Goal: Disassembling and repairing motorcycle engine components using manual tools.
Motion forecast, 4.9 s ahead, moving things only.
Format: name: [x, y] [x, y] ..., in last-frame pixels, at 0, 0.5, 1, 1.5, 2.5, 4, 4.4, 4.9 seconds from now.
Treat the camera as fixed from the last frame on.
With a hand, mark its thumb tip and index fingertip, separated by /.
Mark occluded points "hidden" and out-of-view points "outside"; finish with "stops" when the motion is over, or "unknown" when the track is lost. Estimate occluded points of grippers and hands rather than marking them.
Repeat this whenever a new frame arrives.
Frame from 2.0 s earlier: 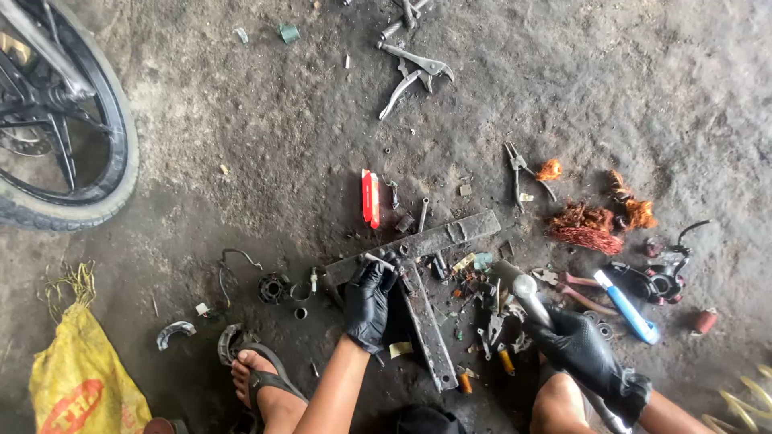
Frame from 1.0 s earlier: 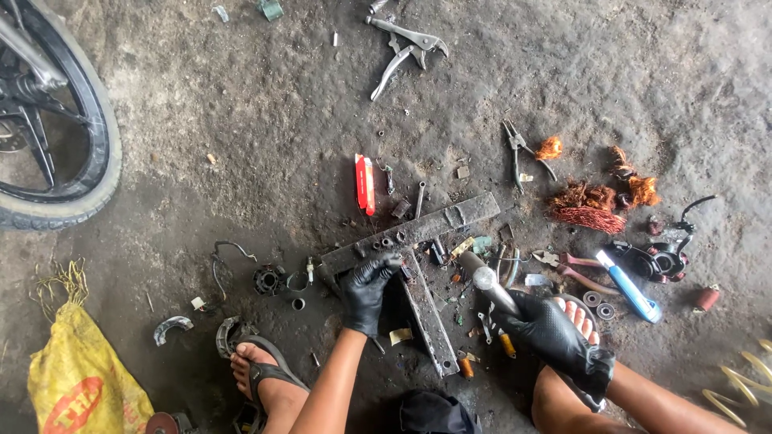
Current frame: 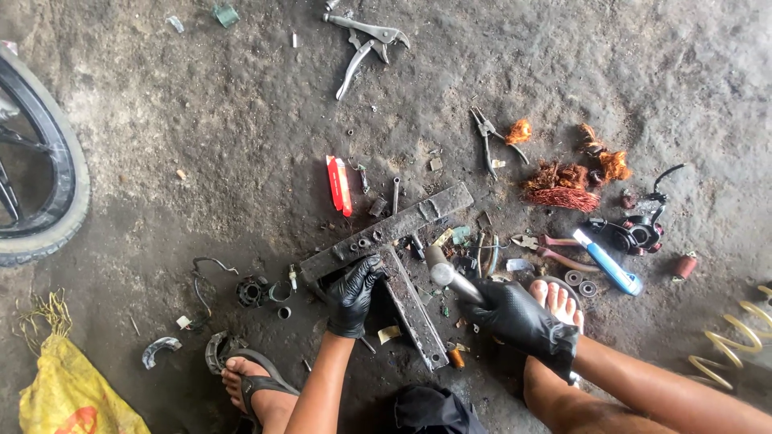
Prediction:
steel hammer with pipe handle: [468, 291] [441, 288] [410, 287] [408, 295] [415, 288] [425, 285] [404, 292] [413, 297]
right hand: [465, 307]/[471, 309] [446, 309]/[445, 295] [416, 305]/[417, 287] [404, 311]/[412, 298] [410, 302]/[418, 292] [419, 300]/[426, 289] [404, 309]/[417, 298] [409, 308]/[417, 296]

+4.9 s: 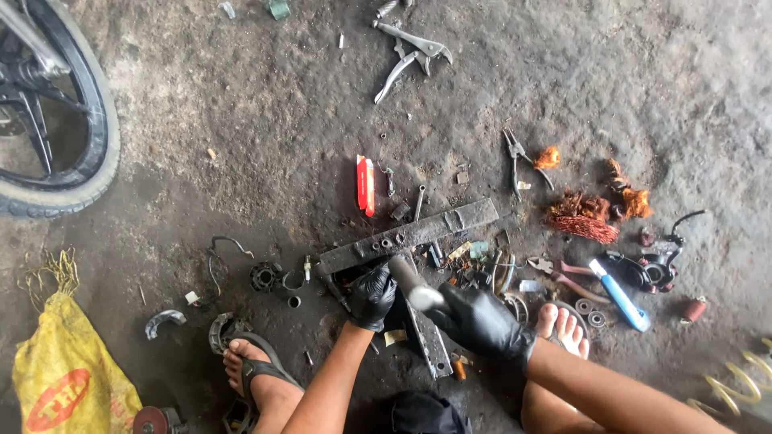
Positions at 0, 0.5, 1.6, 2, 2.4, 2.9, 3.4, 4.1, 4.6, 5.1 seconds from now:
steel hammer with pipe handle: [437, 301] [470, 283] [436, 299] [437, 300] [449, 305] [455, 284] [511, 292] [580, 296] stops
small metal core with dark copper winding: hidden [404, 269] [404, 269] [404, 269] [404, 269] [404, 269] [401, 261] [418, 265] [441, 247] [461, 252]
left hand: [391, 275]/[391, 264] [380, 264]/[380, 256] [395, 267]/[401, 256] [394, 268]/[400, 257] [396, 267]/[396, 253] [390, 263]/[391, 253] [406, 268]/[392, 255] [419, 269]/[414, 260] [439, 261]/[434, 239] [449, 257]/[447, 242]
right hand: [432, 312]/[439, 301] [456, 294]/[460, 285] [433, 312]/[445, 304] [432, 310]/[442, 303] [435, 304]/[446, 297] [454, 294]/[457, 282] [503, 289]/[509, 284] [424, 284]/[424, 270] [447, 273]/[448, 265] [477, 276]/[465, 264]

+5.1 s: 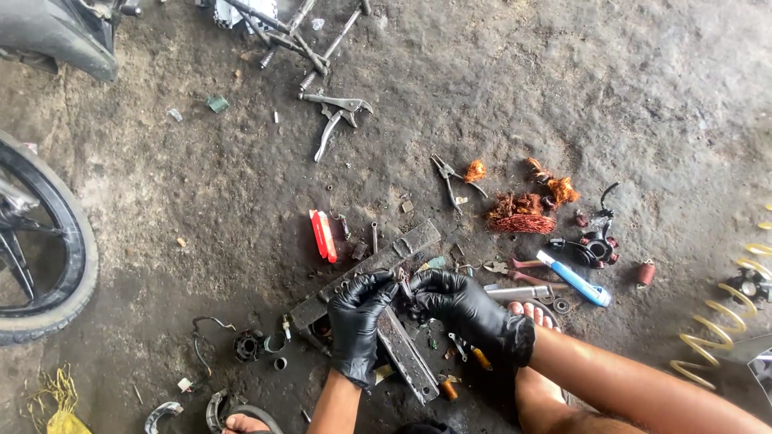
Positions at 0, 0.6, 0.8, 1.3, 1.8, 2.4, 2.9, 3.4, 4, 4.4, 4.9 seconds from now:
small metal core with dark copper winding: [403, 282] [404, 281] [415, 278] [406, 290] [409, 298] [412, 288] [413, 277] [420, 267] [435, 292] hidden hidden
orange cylindrical coil: [449, 389] [449, 389] [449, 389] [449, 389] [449, 389] [449, 389] [449, 389] [449, 389] [449, 389] [449, 389] [439, 354]
left hand: [392, 289]/[388, 276] [387, 290]/[382, 277] [373, 288]/[368, 274] [396, 297]/[396, 284] [401, 299]/[407, 284] [408, 302]/[406, 289] [415, 308]/[409, 289] [409, 277]/[411, 256] [433, 299]/[429, 290] [439, 299]/[439, 283] [475, 384]/[478, 392]
right hand: [419, 300]/[410, 293] [419, 300]/[406, 294] [429, 288]/[406, 285] [415, 305]/[407, 286] [422, 297]/[417, 300] [426, 296]/[419, 285] [421, 297]/[416, 296] [429, 273]/[423, 273] [442, 299]/[440, 299] [515, 228]/[513, 222] [533, 238]/[536, 230]

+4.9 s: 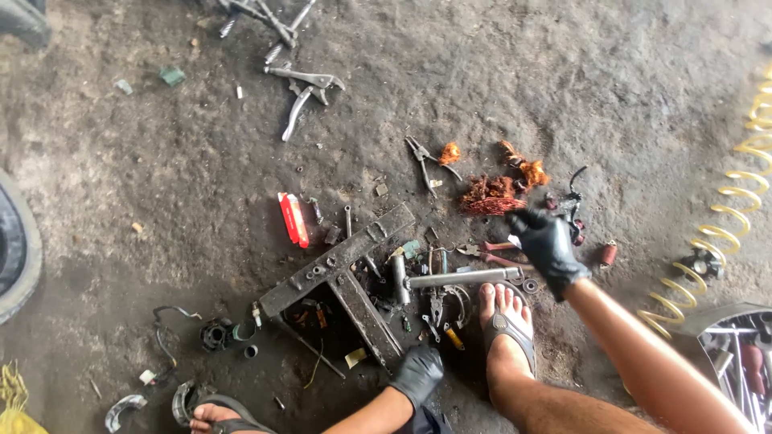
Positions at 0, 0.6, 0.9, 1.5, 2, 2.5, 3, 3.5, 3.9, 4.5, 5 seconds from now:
steel hammer with pipe handle: [452, 278] [452, 278] [452, 278] [452, 278] [452, 278] [452, 278] [452, 278] [452, 278] [452, 278] [423, 290] [457, 295]
orange cylindrical coil: [417, 332] [406, 295] [386, 283] [372, 272] [363, 264] [362, 262] [358, 268] [354, 254] stops
left hand: [455, 363]/[458, 371] [414, 309]/[410, 281] [389, 292]/[386, 269] [368, 284]/[366, 265] [360, 277]/[350, 260] [357, 279]/[344, 261] [349, 280]/[337, 261] [345, 262]/[336, 247] [349, 270]/[336, 246] [207, 286]/[193, 275] [211, 289]/[222, 280]
right hand: [511, 219]/[514, 211] [429, 283]/[418, 269] [401, 281]/[397, 267] [390, 278]/[383, 259] [382, 265]/[378, 252] [379, 264]/[371, 250] [375, 271]/[367, 260] [365, 254]/[358, 243] [361, 260]/[349, 240] [453, 287]/[449, 266] [486, 305]/[481, 278]

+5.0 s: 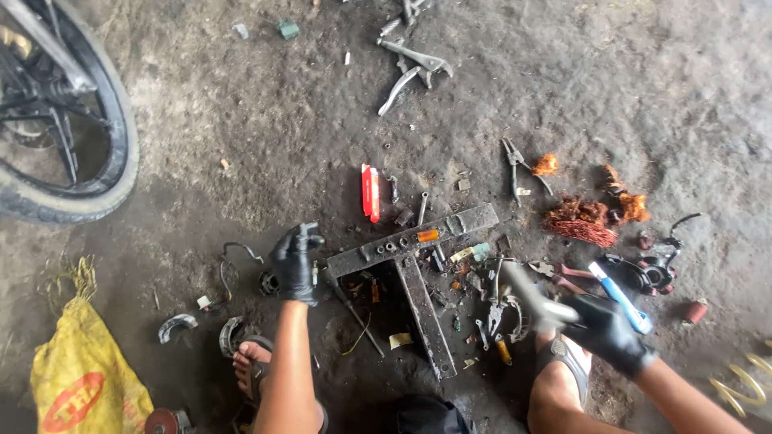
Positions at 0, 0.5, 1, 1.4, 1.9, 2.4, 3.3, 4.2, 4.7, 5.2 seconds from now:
steel hammer with pipe handle: [555, 310] [619, 280] [608, 281] [640, 269] [628, 271] [578, 279] [559, 261] [489, 236] [481, 236] [478, 243]
small steel punch: hidden hidden hidden [366, 287] [389, 247] [421, 229] [436, 229] [432, 230] [434, 230] [432, 237]
left hand: [299, 228]/[308, 223] [357, 288]/[350, 289] [372, 288]/[360, 282] [356, 286]/[359, 278] [394, 259]/[399, 246] [427, 237]/[427, 223] [440, 233]/[442, 227] [435, 235]/[439, 226] stops
right hand: [559, 328]/[560, 299] [587, 278]/[588, 265] [585, 283]/[585, 269] [607, 262]/[606, 258] [588, 267]/[592, 258] [550, 284]/[554, 285] [541, 271]/[552, 254] [476, 263]/[488, 256] [473, 262]/[479, 247] [473, 267]/[479, 260]

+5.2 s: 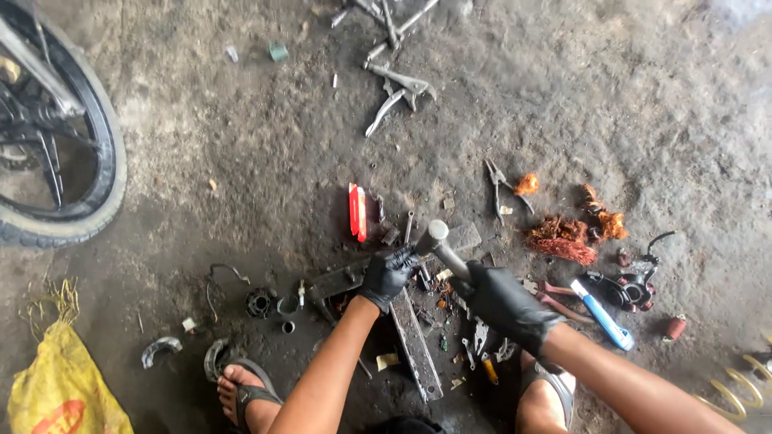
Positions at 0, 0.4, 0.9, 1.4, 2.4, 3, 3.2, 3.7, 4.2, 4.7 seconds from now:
steel hammer with pipe handle: [454, 262] [446, 261] [440, 251] [457, 254] [445, 260] [442, 268] [442, 263] [446, 263] [452, 275] [453, 273]
right hand: [454, 283]/[460, 276] [450, 284]/[459, 278] [442, 272]/[451, 260] [454, 279]/[463, 278] [443, 282]/[451, 275] [445, 289]/[455, 281] [448, 284]/[452, 266] [453, 290]/[454, 273] [455, 302]/[461, 282] [457, 296]/[464, 289]

